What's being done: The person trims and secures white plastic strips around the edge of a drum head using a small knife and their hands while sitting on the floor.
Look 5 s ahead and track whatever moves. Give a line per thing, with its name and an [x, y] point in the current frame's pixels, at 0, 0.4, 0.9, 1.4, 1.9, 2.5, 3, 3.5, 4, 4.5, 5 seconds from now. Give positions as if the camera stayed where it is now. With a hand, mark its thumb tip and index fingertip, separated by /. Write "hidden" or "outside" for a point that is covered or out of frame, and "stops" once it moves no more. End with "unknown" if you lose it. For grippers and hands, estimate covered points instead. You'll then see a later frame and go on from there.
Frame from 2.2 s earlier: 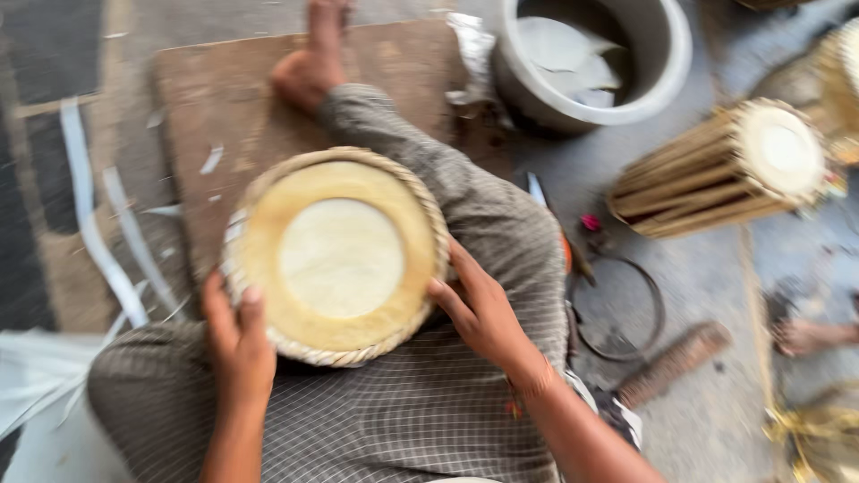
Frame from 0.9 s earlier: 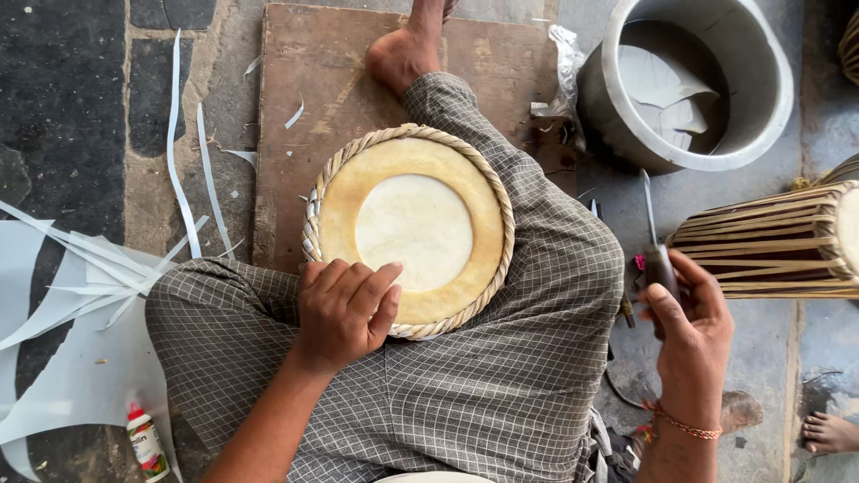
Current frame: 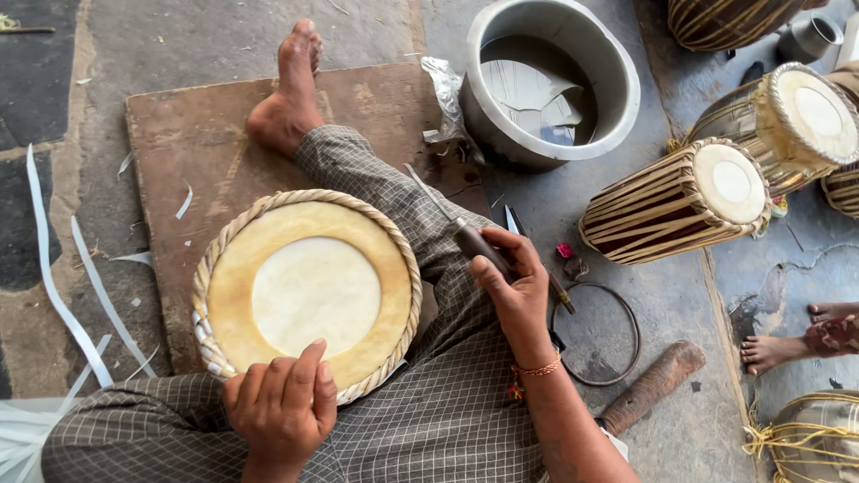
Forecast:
drum with braided rim: [307, 295] [306, 295] [304, 293] [306, 291] [307, 290] [321, 284] [312, 295] [330, 286] [336, 283] [340, 279] [326, 280]
wooden-handled awl: [470, 239] [467, 246] [463, 245] [464, 245] [464, 241] [509, 238] [594, 118] [520, 177] [401, 273] [324, 275] [307, 288]
left hand: [324, 360]/[319, 341] [322, 357]/[320, 339] [320, 354]/[317, 339] [320, 352]/[319, 336] [322, 348]/[319, 334] [307, 355]/[302, 348] [313, 357]/[308, 341] [319, 353]/[311, 343] [312, 370]/[316, 337] [299, 357]/[306, 322] [281, 356]/[266, 332]
right hand: [474, 264]/[485, 236] [474, 268]/[483, 241] [472, 268]/[480, 240] [475, 269]/[482, 241] [473, 267]/[483, 239] [542, 254]/[574, 210] [578, 110]/[586, 99] [559, 132]/[571, 125] [397, 229]/[407, 219] [306, 265]/[313, 232] [269, 290]/[266, 261]

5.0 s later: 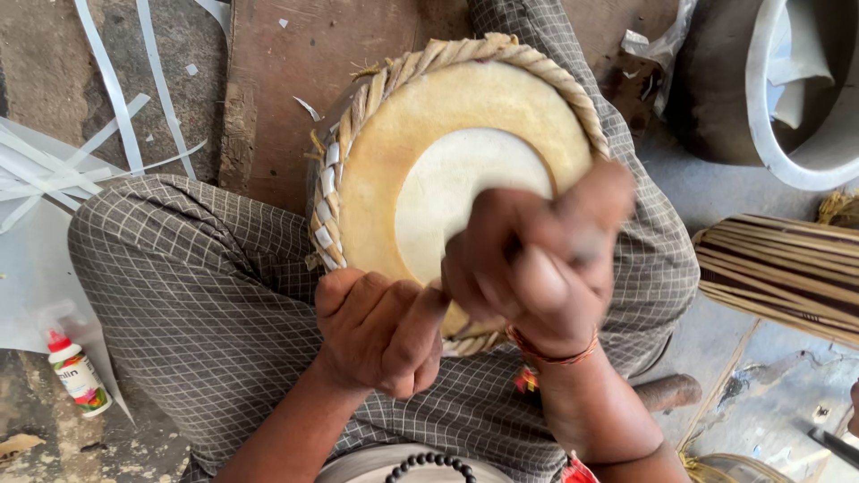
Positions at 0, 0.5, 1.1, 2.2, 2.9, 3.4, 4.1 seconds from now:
drum with braided rim: [459, 192] [451, 181] [448, 168] stops
wooden-handled awl: [537, 262] [530, 281] [495, 235] stops
white plastic strip: hidden hidden [428, 357] [412, 384] [416, 381] [415, 377] [413, 361]
left hand: [421, 307]/[437, 285] [421, 297]/[433, 286] [438, 369]/[423, 355] [444, 413]/[446, 375] [414, 334]/[420, 327] [411, 331]/[414, 324] [431, 335]/[434, 328]
right hand: [524, 265]/[560, 224] [570, 241]/[584, 229] [469, 384]/[472, 373] [437, 415]/[441, 394] [489, 395]/[500, 373] [486, 395]/[496, 378] [531, 236]/[584, 165]

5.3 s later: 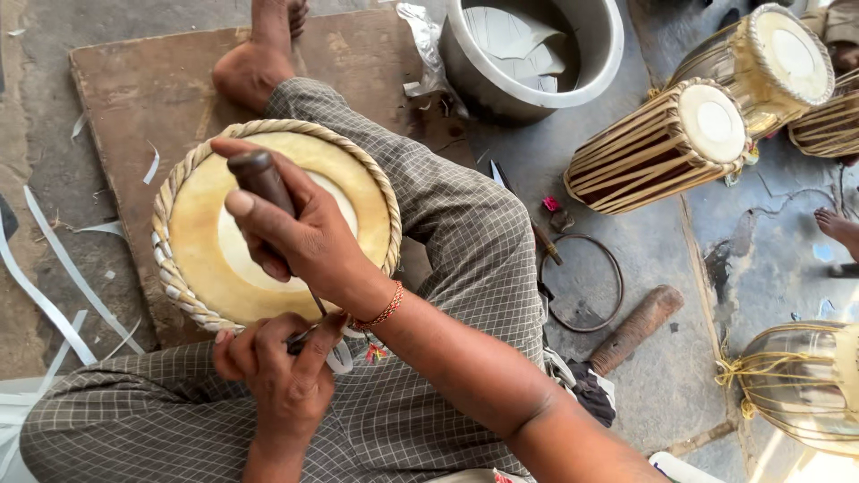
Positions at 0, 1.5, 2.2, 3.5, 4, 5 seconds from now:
wooden-handled awl: [275, 215] [401, 423] [401, 423] [386, 424] [593, 171] [602, 30]
white plastic strip: [338, 356] [334, 297] [363, 320] [309, 263] stops
left hand: [311, 337]/[340, 310] [318, 354]/[313, 348] [320, 343]/[313, 348] [343, 340]/[303, 335] [336, 344]/[298, 334] [321, 320]/[289, 328]
right hand: [262, 214]/[237, 165] [342, 252]/[351, 247] [309, 306]/[312, 299] [384, 442]/[363, 417] [538, 174]/[557, 173] outside

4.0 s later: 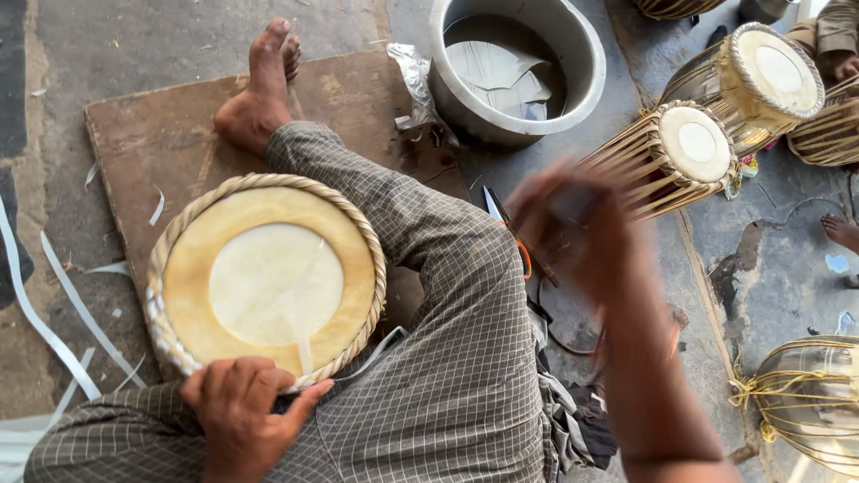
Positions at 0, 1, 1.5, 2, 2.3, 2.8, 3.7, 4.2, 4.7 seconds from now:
drum with braided rim: [267, 282] [280, 280] [289, 277] [290, 275] [286, 279] [289, 279] [278, 263] stops
wooden-handled awl: [570, 215] [564, 85] [345, 249] [282, 278] [264, 289] [253, 315] [272, 289] stops
white plastic strip: [373, 354] [373, 354] hidden hidden hidden hidden [328, 388] [324, 388] [310, 395]
left hand: [327, 390]/[288, 381] [311, 366]/[279, 376] [262, 365]/[275, 343] [258, 350]/[269, 330] [245, 350]/[238, 317] [240, 358]/[244, 342] [331, 403]/[325, 405] [318, 386]/[323, 391] [310, 424]/[322, 426]
right hand: [515, 219]/[531, 219] [587, 29]/outside [335, 206]/[337, 173] [243, 265]/[259, 218] [220, 264]/[231, 231] [228, 314]/[216, 283] [353, 473]/[330, 409] outside [330, 433]/[324, 420]

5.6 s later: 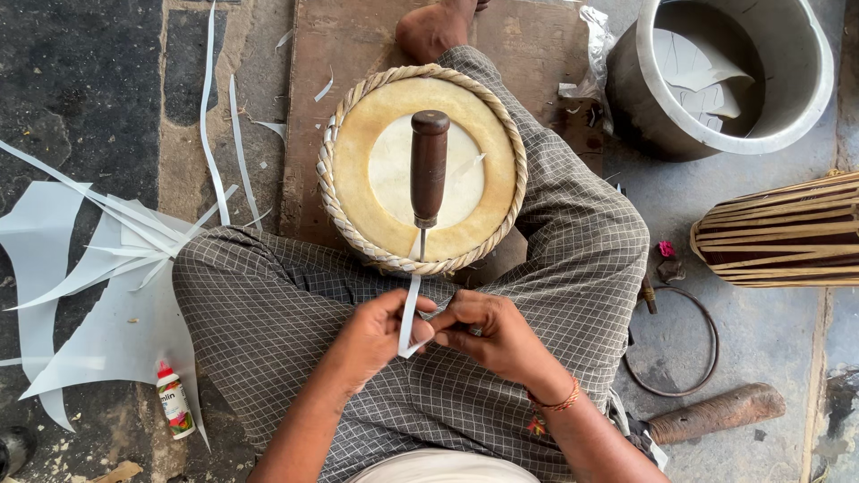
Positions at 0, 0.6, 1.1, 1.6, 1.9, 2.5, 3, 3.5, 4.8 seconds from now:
drum with braided rim: [423, 170] [423, 170] [423, 170] [423, 170] [423, 170] [423, 170] [429, 164] [441, 182] [429, 179]
wooden-handled awl: [427, 178] [427, 178] [427, 178] [434, 174] [430, 173] [431, 174] [442, 163] [574, 34] [466, 401]
white plastic strip: [408, 318] [414, 302] [411, 304] [414, 304] [412, 302] [417, 295] [428, 291] [428, 291] [429, 304]
left hand: [430, 330]/[436, 311] [411, 281]/[411, 281] [418, 284]/[418, 279] [416, 283]/[418, 282] [416, 281]/[417, 280] [417, 276]/[397, 275] [432, 263]/[454, 258] [420, 280]/[448, 282] [434, 297]/[445, 294]
right hand: [436, 341]/[429, 329] [461, 274]/[463, 251] [462, 260]/[464, 242] [412, 132]/[422, 100] [408, 134]/[416, 109] [409, 136]/[412, 108] [440, 121]/[430, 73] outside/[565, 9] [441, 278]/[439, 263]

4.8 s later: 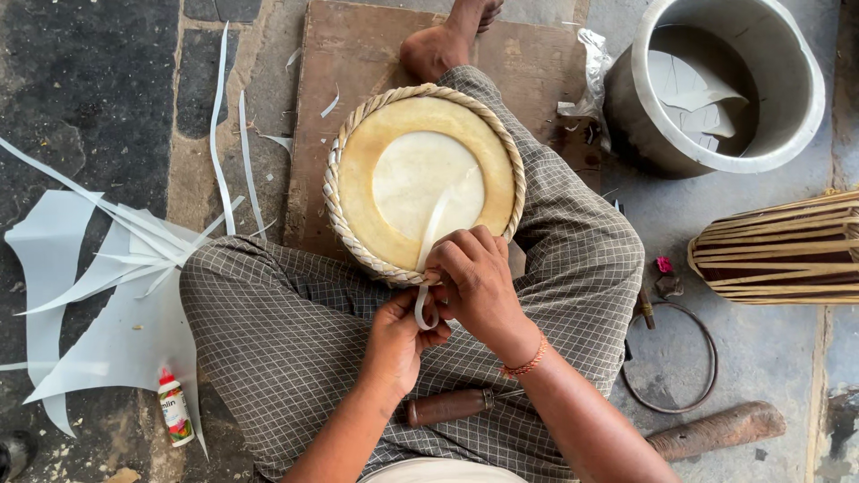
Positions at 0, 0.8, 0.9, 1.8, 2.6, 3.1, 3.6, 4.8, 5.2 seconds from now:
wooden-handled awl: [459, 404] [459, 404] [459, 404] [459, 404] [459, 404] [459, 404] [459, 404] [549, 235] [527, 195]
white plastic strip: [424, 307] [429, 305] [426, 304] [424, 304] [465, 267] [498, 272] [477, 244] [458, 214] [458, 214]
left hand: [430, 301]/[440, 298] [424, 296]/[442, 294] [420, 291]/[440, 295] [430, 298]/[437, 299] [420, 305]/[405, 275] [434, 291]/[422, 266] [443, 296]/[427, 272] [447, 291]/[450, 263] [449, 286]/[448, 260]
right hand: [436, 282]/[433, 266] [433, 277]/[432, 264] [433, 268]/[432, 266] [437, 250]/[447, 252] [421, 285]/[426, 257] [451, 233]/[454, 243] [521, 190]/[508, 202] [562, 202]/[602, 178] [479, 170]/[532, 135]

